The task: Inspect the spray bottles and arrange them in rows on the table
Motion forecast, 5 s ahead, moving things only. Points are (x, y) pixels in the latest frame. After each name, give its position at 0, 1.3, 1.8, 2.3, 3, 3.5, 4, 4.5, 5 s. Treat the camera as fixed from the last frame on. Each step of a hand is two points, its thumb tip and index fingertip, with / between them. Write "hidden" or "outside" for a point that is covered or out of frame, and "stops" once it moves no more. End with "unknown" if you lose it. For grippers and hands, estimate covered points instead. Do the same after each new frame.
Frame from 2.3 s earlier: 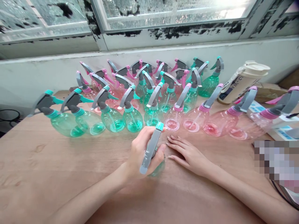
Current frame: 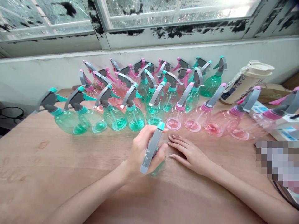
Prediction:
green spray bottle: (155, 159) (155, 160) (155, 161) (139, 169) (54, 179) (30, 151) (47, 126) (42, 123) (42, 123)
green spray bottle: (66, 118) (66, 118) (66, 118) (66, 118) (66, 118) (66, 118) (66, 118) (66, 118) (63, 131)
left hand: (163, 145)/(168, 133) (164, 143)/(165, 144) (169, 153)/(154, 125) (141, 172)/(140, 166) (25, 184)/(53, 164) (15, 148)/(25, 143) (34, 122)/(39, 119) (51, 134)/(47, 128) (64, 127)/(58, 125)
right hand: (173, 155)/(167, 143) (173, 155)/(167, 143) (160, 184)/(160, 145) (135, 204)/(134, 155) (58, 209)/(53, 168) (62, 183)/(60, 159) (107, 169)/(106, 159) (125, 169)/(123, 156) (135, 173)/(132, 160)

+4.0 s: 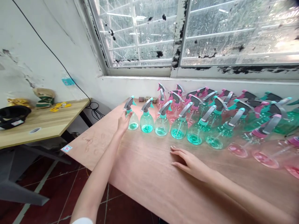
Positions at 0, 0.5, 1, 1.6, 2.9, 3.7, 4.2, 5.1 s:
green spray bottle: (147, 118) (147, 118) (145, 122) (205, 162) (247, 167) (247, 169) stops
left hand: (132, 111)/(130, 110) (143, 121)/(139, 117) (149, 119)/(143, 117) (217, 162)/(204, 156) (255, 160)/(267, 149) (257, 158)/(262, 148) (255, 159)/(259, 147) (258, 159)/(261, 149)
right hand: (174, 163)/(170, 154) (189, 170)/(183, 158) (200, 178)/(193, 165) (219, 192)/(214, 157) (246, 182)/(235, 158) (247, 179)/(237, 159) stops

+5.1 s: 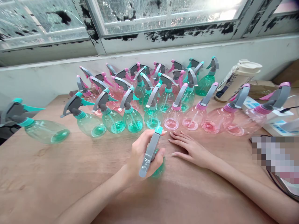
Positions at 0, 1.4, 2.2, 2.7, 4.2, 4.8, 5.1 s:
green spray bottle: (155, 162) (155, 161) (155, 161) (155, 162) (155, 162) (65, 162) (67, 138)
left hand: (161, 149)/(164, 136) (160, 148)/(164, 136) (160, 148)/(163, 135) (161, 148)/(165, 136) (163, 153)/(163, 136) (51, 151)/(59, 145) (54, 125)/(66, 128)

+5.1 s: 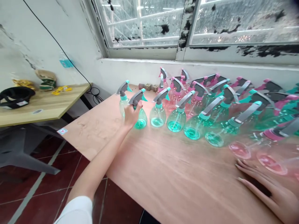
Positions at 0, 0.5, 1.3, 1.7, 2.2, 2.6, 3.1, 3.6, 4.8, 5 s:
green spray bottle: (139, 113) (141, 107) (139, 103) stops
green spray bottle: (158, 112) (158, 112) (157, 112) (180, 151) (225, 163) (231, 167) (236, 167) (236, 166) (237, 171) (236, 167)
left hand: (140, 101)/(142, 106) (143, 99)/(140, 94) (162, 109)/(154, 105) (188, 156)/(176, 144) (247, 180)/(230, 144) (269, 174)/(264, 148) (260, 158)/(263, 155) (256, 157)/(260, 145) (270, 166)/(259, 162) (260, 160)/(259, 149)

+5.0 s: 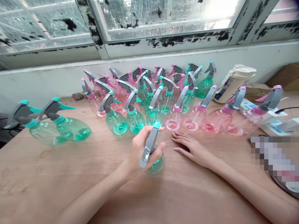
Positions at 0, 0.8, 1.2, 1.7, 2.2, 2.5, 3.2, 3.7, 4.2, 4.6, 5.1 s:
green spray bottle: (154, 156) (156, 157) (155, 158) (156, 157) (156, 156) (155, 158) (155, 155) (155, 156) (156, 154) (116, 153) (92, 131)
left hand: (163, 143)/(163, 133) (162, 146)/(164, 132) (165, 146)/(163, 143) (163, 145)/(165, 131) (163, 146)/(165, 132) (164, 146)/(164, 144) (162, 144)/(162, 132) (161, 143)/(162, 137) (164, 146)/(161, 130) (118, 143)/(118, 137) (88, 120)/(91, 117)

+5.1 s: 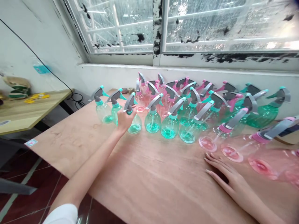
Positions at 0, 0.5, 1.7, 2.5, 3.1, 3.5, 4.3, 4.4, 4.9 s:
green spray bottle: (133, 118) (135, 115) (135, 112) stops
green spray bottle: (152, 118) (152, 118) (152, 121) (181, 156) (186, 155) stops
left hand: (134, 109)/(135, 107) (138, 106)/(138, 106) (156, 120)/(149, 114) (199, 160)/(188, 131) (196, 145)/(202, 138) (197, 145)/(202, 140) (194, 146)/(203, 137) (194, 146)/(204, 138) (198, 146)/(199, 146)

